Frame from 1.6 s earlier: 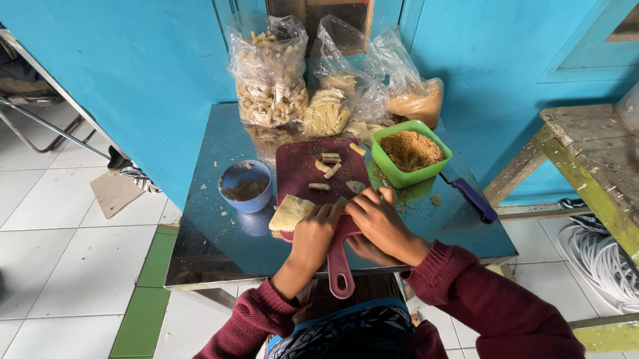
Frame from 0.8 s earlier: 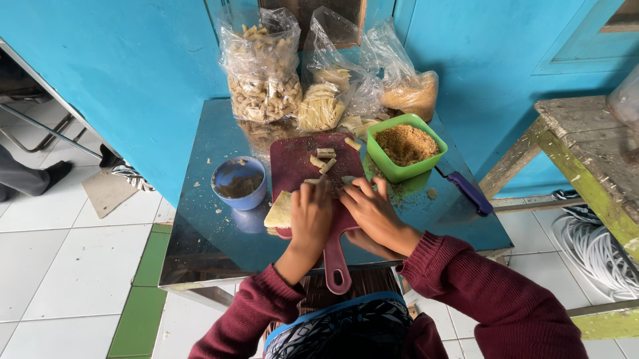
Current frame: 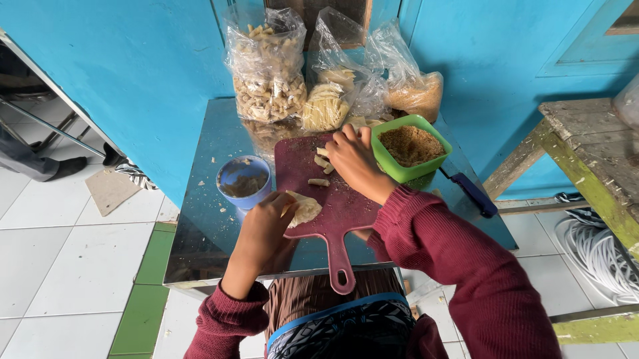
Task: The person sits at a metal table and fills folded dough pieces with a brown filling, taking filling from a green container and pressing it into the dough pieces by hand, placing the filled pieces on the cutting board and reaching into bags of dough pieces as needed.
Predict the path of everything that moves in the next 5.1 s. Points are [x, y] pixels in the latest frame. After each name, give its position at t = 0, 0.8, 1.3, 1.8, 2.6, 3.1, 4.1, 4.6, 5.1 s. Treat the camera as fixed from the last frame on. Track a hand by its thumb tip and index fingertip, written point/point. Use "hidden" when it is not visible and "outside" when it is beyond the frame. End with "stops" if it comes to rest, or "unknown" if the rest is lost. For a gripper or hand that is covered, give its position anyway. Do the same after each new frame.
small metal spoon: [366, 184] [366, 184] [366, 184] [361, 182] [362, 189] [365, 189] [362, 170] [360, 181] [360, 181]
thin dough wrapper piece: [302, 207] [299, 208] [282, 193] [270, 188] [351, 208] [352, 209] stops
left hand: [295, 209]/[292, 205] [301, 209]/[297, 201] [279, 187]/[278, 186] [268, 169]/[264, 170] [368, 232]/[371, 217] [360, 235]/[359, 216] [360, 233]/[360, 216] [336, 219]/[334, 208] [337, 215]/[334, 206]
right hand: [334, 154]/[337, 151] [313, 195]/[315, 191] [314, 214]/[301, 208] [366, 184]/[362, 180] [381, 191]/[364, 189] [376, 201]/[367, 189] [377, 183]/[364, 171] [390, 149]/[388, 140] [395, 152]/[392, 150]

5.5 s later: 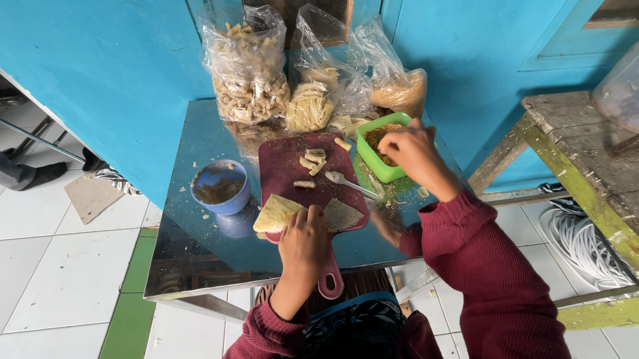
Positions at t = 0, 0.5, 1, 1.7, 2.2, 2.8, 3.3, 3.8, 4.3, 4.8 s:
left hand: [321, 219]/[319, 216] [336, 226]/[318, 210] [328, 219]/[318, 210] [337, 224]/[337, 213] [338, 224]/[331, 210] [337, 224]/[333, 204] [338, 223]/[334, 213] [338, 223]/[332, 215] [336, 221]/[330, 219] [329, 224]/[332, 215]
right hand: [382, 149]/[383, 151] [339, 222]/[335, 216] [342, 215]/[343, 211] [356, 216]/[358, 211] [347, 217]/[350, 203] [349, 215]/[350, 194] [351, 215]/[343, 200] [353, 221]/[346, 214] [346, 227]/[345, 221] [346, 234]/[345, 221]

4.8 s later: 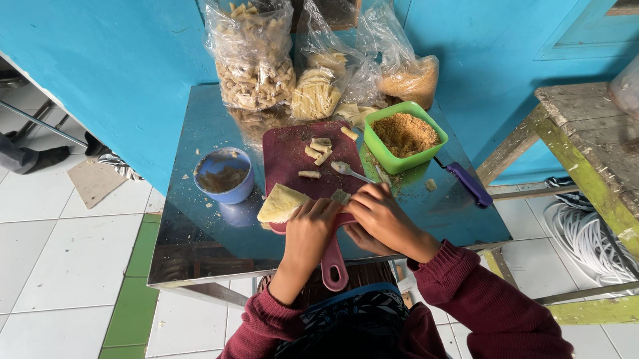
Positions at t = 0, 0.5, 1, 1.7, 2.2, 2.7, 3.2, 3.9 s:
thin dough wrapper piece: [340, 199] [339, 197] [340, 197] [338, 192] [334, 186] [322, 144] stops
thin dough wrapper piece: [281, 203] [281, 203] [281, 203] [281, 203] [281, 203] [290, 202] [287, 204] [262, 175]
left hand: [334, 216]/[337, 206] [339, 204]/[336, 200] [334, 205]/[335, 197] [328, 203]/[332, 188] [309, 202]/[319, 173] [299, 213]/[290, 199] [282, 197]/[279, 192] [258, 161]/[251, 159]
right hand: [351, 226]/[349, 213] [349, 206]/[348, 201] [350, 217]/[347, 202] [349, 208]/[341, 190] [345, 197]/[340, 182] [327, 152]/[323, 141] [309, 204]/[297, 201] [343, 175]/[338, 168]

